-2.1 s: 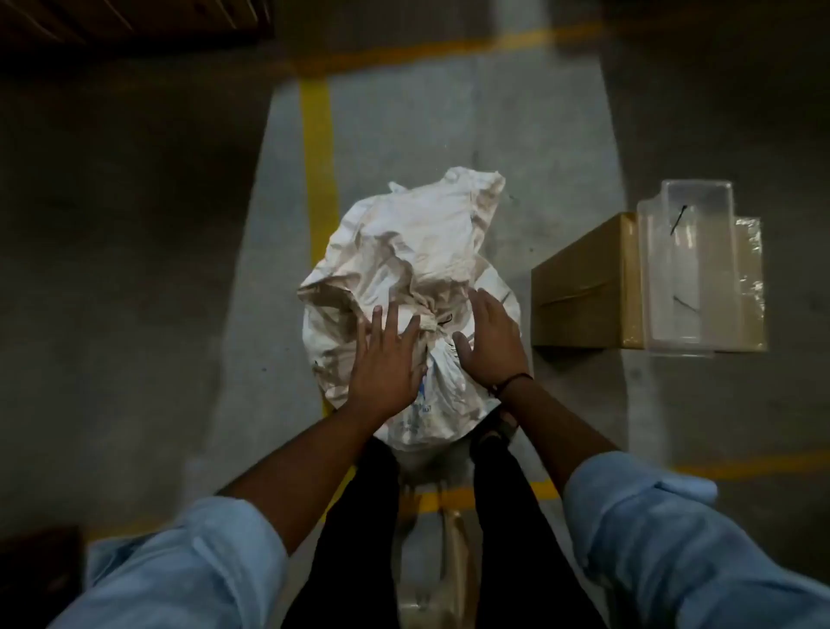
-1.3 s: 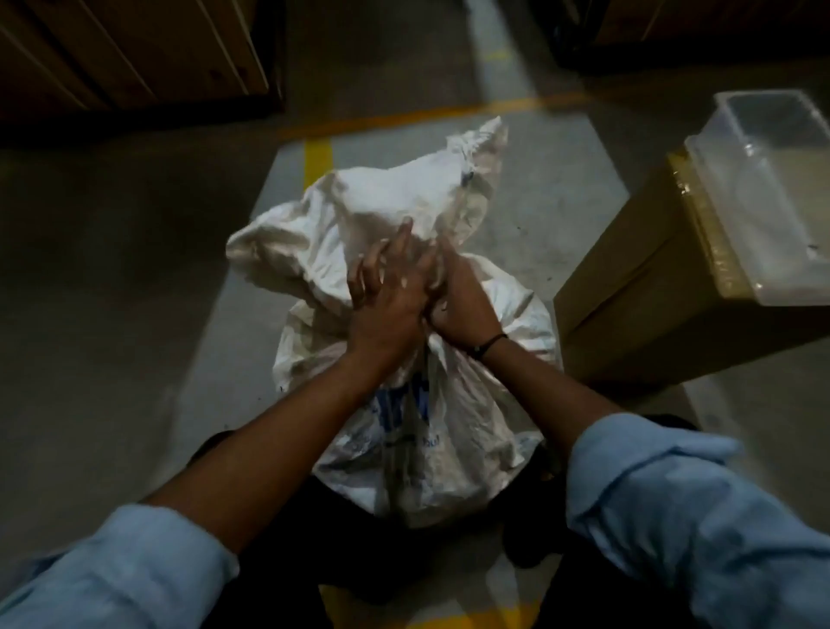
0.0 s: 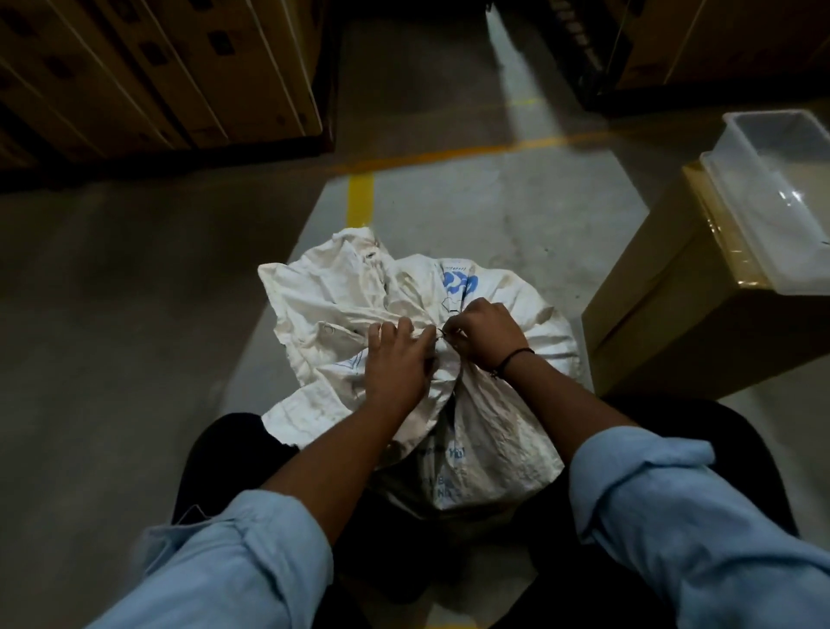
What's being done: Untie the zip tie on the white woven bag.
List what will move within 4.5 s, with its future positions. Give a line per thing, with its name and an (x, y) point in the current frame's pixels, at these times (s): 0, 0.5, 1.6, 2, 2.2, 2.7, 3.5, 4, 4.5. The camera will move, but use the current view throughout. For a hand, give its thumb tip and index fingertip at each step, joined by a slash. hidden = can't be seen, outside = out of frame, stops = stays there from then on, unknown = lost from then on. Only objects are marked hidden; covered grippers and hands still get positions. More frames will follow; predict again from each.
black zip tie: (444, 329) (450, 338) (430, 336) (430, 336) (430, 336) (434, 332) (427, 351) (421, 353) (418, 349)
left hand: (427, 363)/(427, 332) (467, 350)/(428, 320) (428, 338)/(420, 322) (432, 344)/(423, 327) (430, 338)/(422, 326) (427, 339)/(423, 319) (430, 360)/(404, 333) (424, 355)/(404, 331) (421, 359)/(398, 326)
right hand: (452, 335)/(452, 334) (458, 338)/(455, 335) (431, 332)/(436, 331) (426, 327)/(434, 324) (427, 328)/(434, 323) (436, 293)/(442, 319) (424, 354)/(444, 342) (432, 340)/(436, 326) (420, 346)/(429, 356)

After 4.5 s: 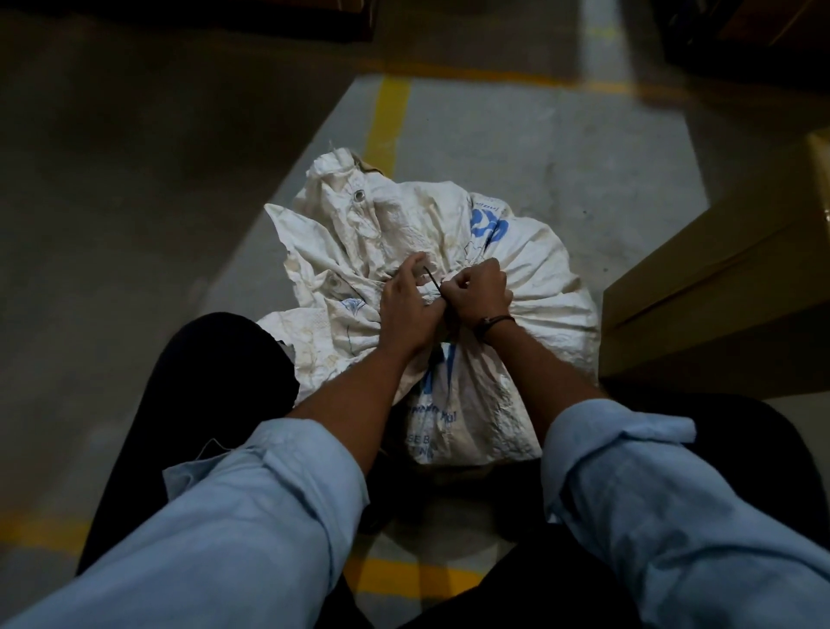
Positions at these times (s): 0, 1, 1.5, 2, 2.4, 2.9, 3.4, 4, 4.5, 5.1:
black zip tie: (438, 287) (447, 283) (454, 281) (467, 287) (468, 287) (450, 253) (452, 255) (461, 264) (530, 211) outside
left hand: (441, 298)/(421, 255) (449, 298)/(421, 254) (448, 299)/(424, 257) (453, 305)/(436, 263) (455, 305)/(435, 260) (456, 296)/(428, 264) (450, 303)/(426, 265) (465, 288)/(461, 278) (540, 205)/(528, 202) outside
right hand: (443, 284)/(450, 297) (448, 271)/(451, 277) (458, 268)/(455, 272) (485, 260)/(473, 278) (491, 257)/(482, 275) (458, 294)/(450, 279) (459, 306)/(454, 298) (476, 261)/(484, 259) (521, 244)/(520, 241) outside

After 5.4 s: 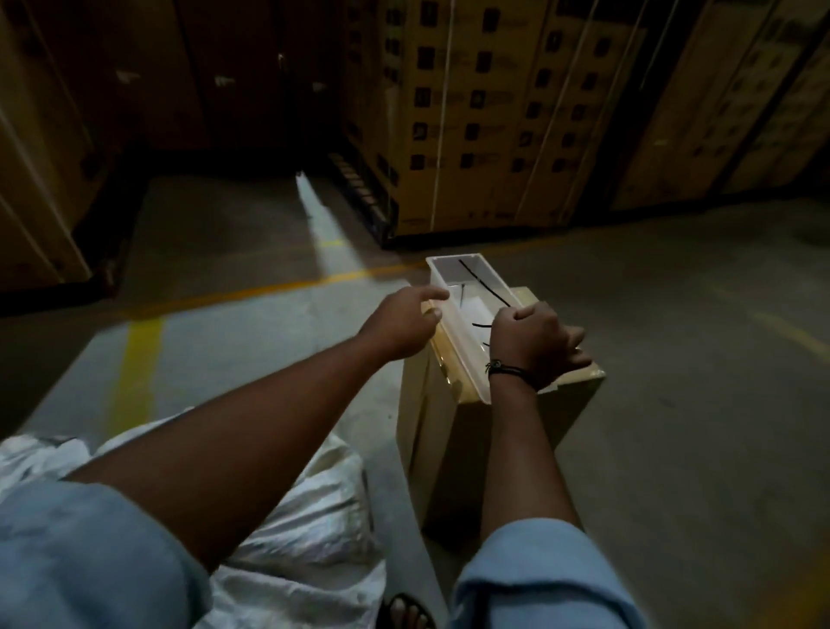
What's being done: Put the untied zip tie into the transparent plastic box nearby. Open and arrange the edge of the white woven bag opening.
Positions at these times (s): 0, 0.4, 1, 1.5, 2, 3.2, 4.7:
white woven bag: (227, 545) (227, 545) (227, 545) (227, 545) (231, 554) (230, 565) (263, 528)
black zip tie: (494, 293) (485, 335) (504, 347) stops
left hand: (440, 308)/(447, 290) (476, 340)/(471, 311) (377, 363)/(375, 331) (9, 617)/(12, 578) outside outside (82, 536)/(106, 485)
right hand: (522, 318)/(519, 319) (533, 330)/(535, 331) (411, 320)/(418, 327) (56, 548)/(76, 535) outside/(42, 556) (129, 615)/(61, 590) (169, 537)/(160, 513)

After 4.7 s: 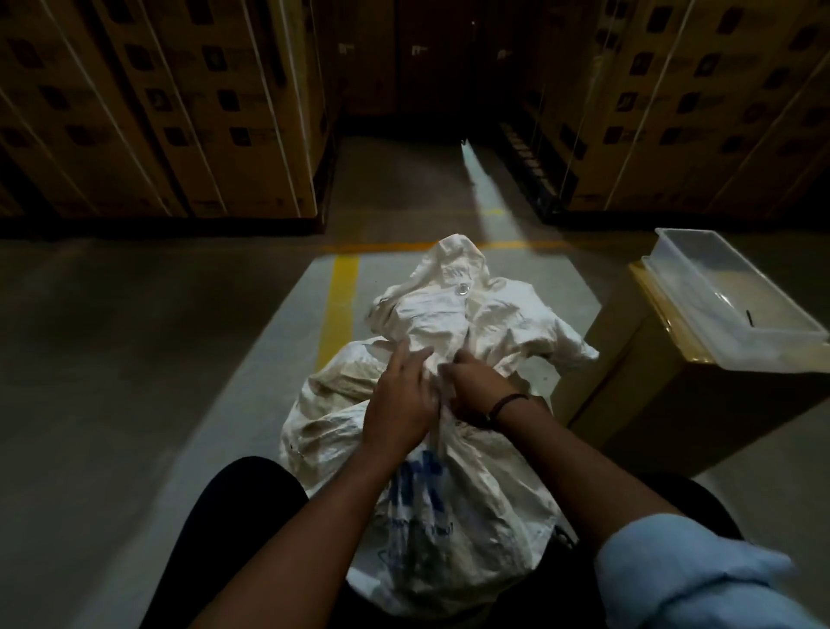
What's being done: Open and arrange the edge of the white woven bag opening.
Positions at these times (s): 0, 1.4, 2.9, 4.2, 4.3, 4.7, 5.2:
white woven bag: (434, 434) (446, 438) (439, 424) (424, 409) (426, 411) (442, 402) (446, 406)
left hand: (426, 372)/(432, 346) (476, 332)/(484, 287) (445, 330)/(449, 309) (462, 409)/(458, 367) (450, 416)/(466, 374) (468, 421)/(460, 326) (426, 424)/(447, 371)
right hand: (451, 396)/(442, 380) (503, 317)/(487, 296) (497, 380)/(511, 344) (475, 413)/(478, 359) (477, 441)/(473, 334) (503, 401)/(502, 369) (468, 444)/(457, 387)

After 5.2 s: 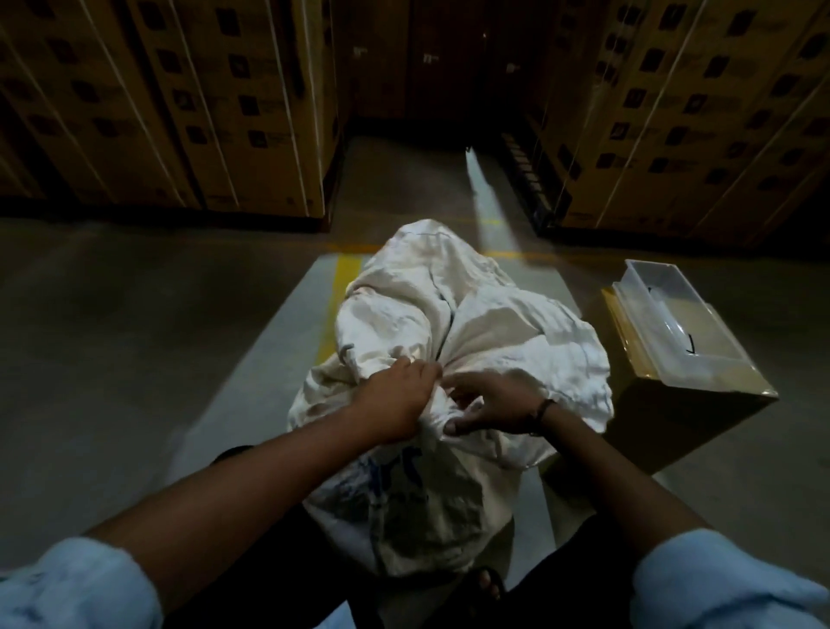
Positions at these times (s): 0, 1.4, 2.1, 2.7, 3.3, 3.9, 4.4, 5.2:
white woven bag: (434, 402) (433, 422) (436, 426) (429, 426) (426, 438) (422, 439) (420, 454) (408, 456)
left hand: (417, 415)/(436, 373) (404, 408)/(418, 395) (421, 455)/(435, 436) (443, 390)/(380, 380) (448, 477)/(417, 409) (430, 463)/(388, 388) (412, 465)/(367, 362) (391, 403)/(377, 330)
right hand: (448, 431)/(443, 386) (445, 462)/(432, 387) (433, 480)/(426, 441) (430, 490)/(434, 447) (420, 403)/(407, 391) (404, 447)/(392, 368) (399, 422)/(389, 382) (386, 394)/(385, 358)

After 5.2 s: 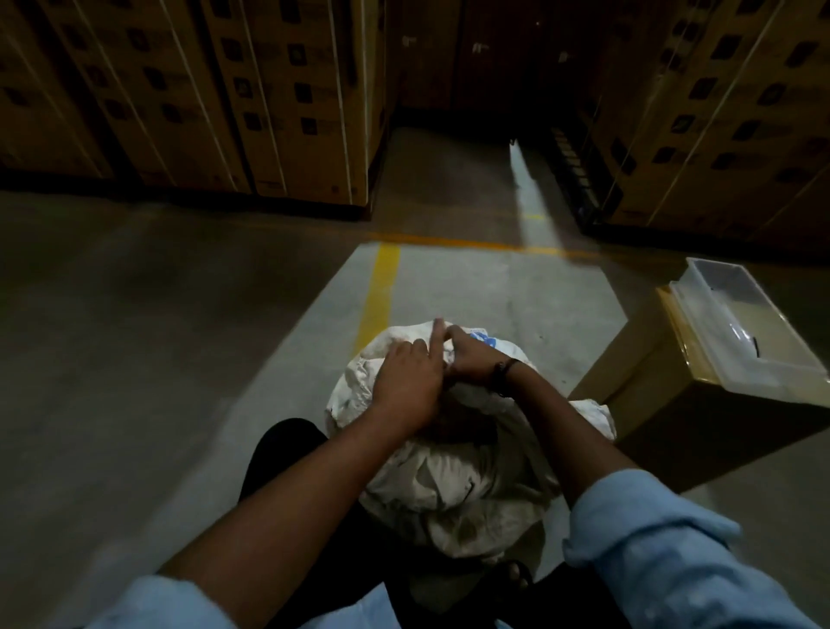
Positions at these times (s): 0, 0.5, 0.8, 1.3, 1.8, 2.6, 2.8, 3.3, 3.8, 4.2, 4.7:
left hand: (439, 386)/(430, 312) (399, 368)/(397, 363) (437, 374)/(447, 322) (411, 371)/(406, 333) (462, 373)/(468, 346) (473, 345)/(452, 323) (480, 360)/(520, 329) (491, 337)/(507, 320) (512, 344)/(517, 329) (522, 352)/(547, 343) (497, 356)/(524, 337)
right hand: (435, 376)/(434, 342) (457, 400)/(463, 344) (444, 379)/(445, 341) (457, 390)/(464, 350) (489, 401)/(496, 352) (498, 379)/(516, 358) (497, 378)/(499, 352) (500, 369)/(525, 328) (507, 378)/(546, 355) (521, 378)/(533, 351) (515, 392)/(526, 344)

